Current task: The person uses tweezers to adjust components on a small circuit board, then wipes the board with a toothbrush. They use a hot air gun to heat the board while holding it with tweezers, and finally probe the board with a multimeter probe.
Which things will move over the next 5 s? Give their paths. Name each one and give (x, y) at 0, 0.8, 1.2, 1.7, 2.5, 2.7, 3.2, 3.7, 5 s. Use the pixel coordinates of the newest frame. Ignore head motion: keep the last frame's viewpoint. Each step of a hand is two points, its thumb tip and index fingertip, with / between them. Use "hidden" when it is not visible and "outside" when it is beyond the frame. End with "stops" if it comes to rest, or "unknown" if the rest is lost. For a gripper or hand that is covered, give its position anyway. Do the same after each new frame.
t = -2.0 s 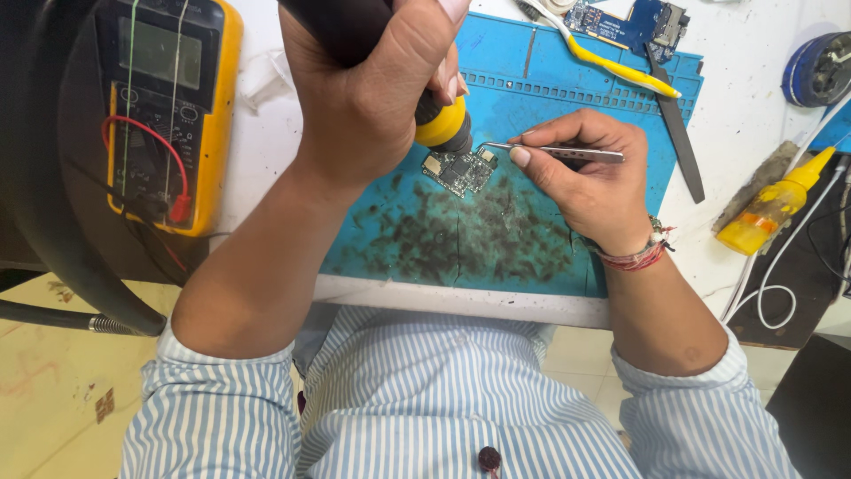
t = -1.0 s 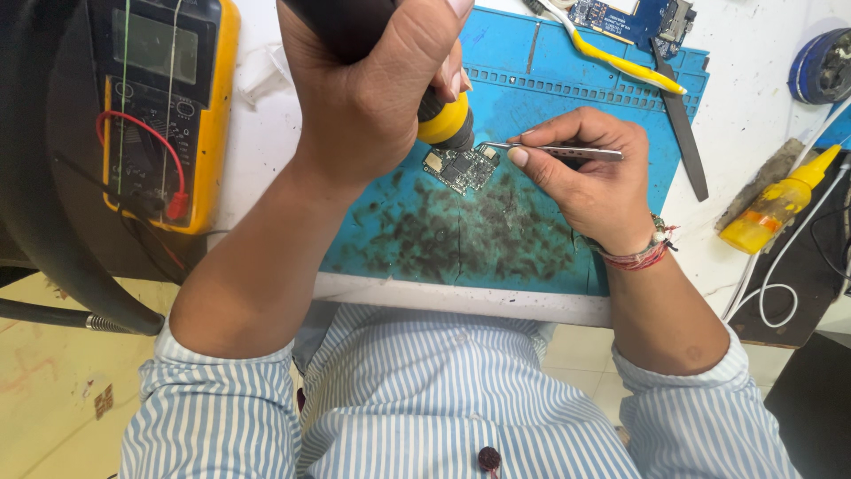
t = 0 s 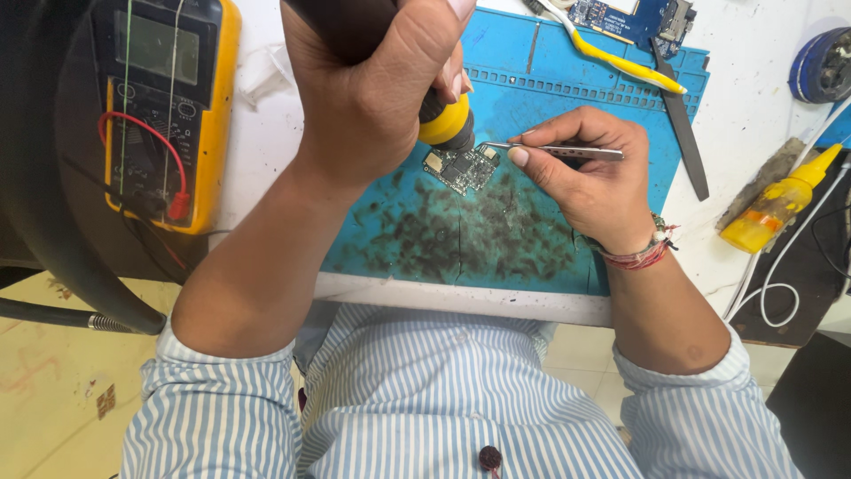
black and yellow hot air gun: (391, 59) (389, 61) (389, 61) (388, 60) (386, 63) (386, 64) (373, 65) (240, 275) hidden
curved metal tweezers: (560, 150) (559, 151) (560, 151) (553, 161) (541, 174) (541, 175) (564, 147) (572, 137) (555, 59)
left hand: (453, 3)/(450, 53) (451, 8)/(451, 50) (455, 6)/(452, 51) (451, 7)/(451, 47) (452, 4)/(457, 51) (449, 3)/(454, 45) (426, 0)/(426, 63) (129, 304)/(194, 278) (422, 216)/(379, 171)
right hand: (519, 156)/(529, 146) (518, 156)/(531, 147) (518, 157)/(530, 147) (515, 163)/(529, 151) (508, 171)/(520, 164) (510, 168)/(522, 161) (532, 140)/(548, 135) (536, 125)/(553, 115) (762, 84)/(780, 49)

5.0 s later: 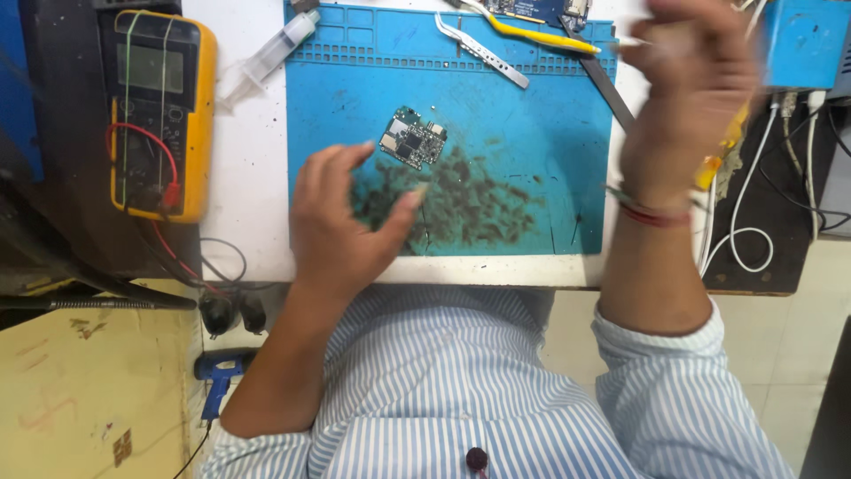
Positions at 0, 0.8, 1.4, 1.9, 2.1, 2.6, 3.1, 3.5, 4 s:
small green circuit board: (414, 138) (435, 140) (432, 146) (431, 137) (428, 130) (432, 132) (427, 124) stops
green-handled soldering iron: hidden hidden (583, 141) (554, 156) (559, 161) (567, 146) (554, 161) stops
left hand: (402, 194)/(360, 153) (446, 183)/(409, 125) (429, 187)/(422, 122) (422, 138)/(425, 96) (422, 129)/(420, 100) (440, 114)/(422, 102) (421, 135)/(422, 107) stops
right hand: (672, 44)/(679, 14) outside (573, 125)/(571, 122) (538, 148)/(541, 145) (533, 149)/(541, 152) (542, 136)/(544, 141) (523, 161)/(534, 154) stops

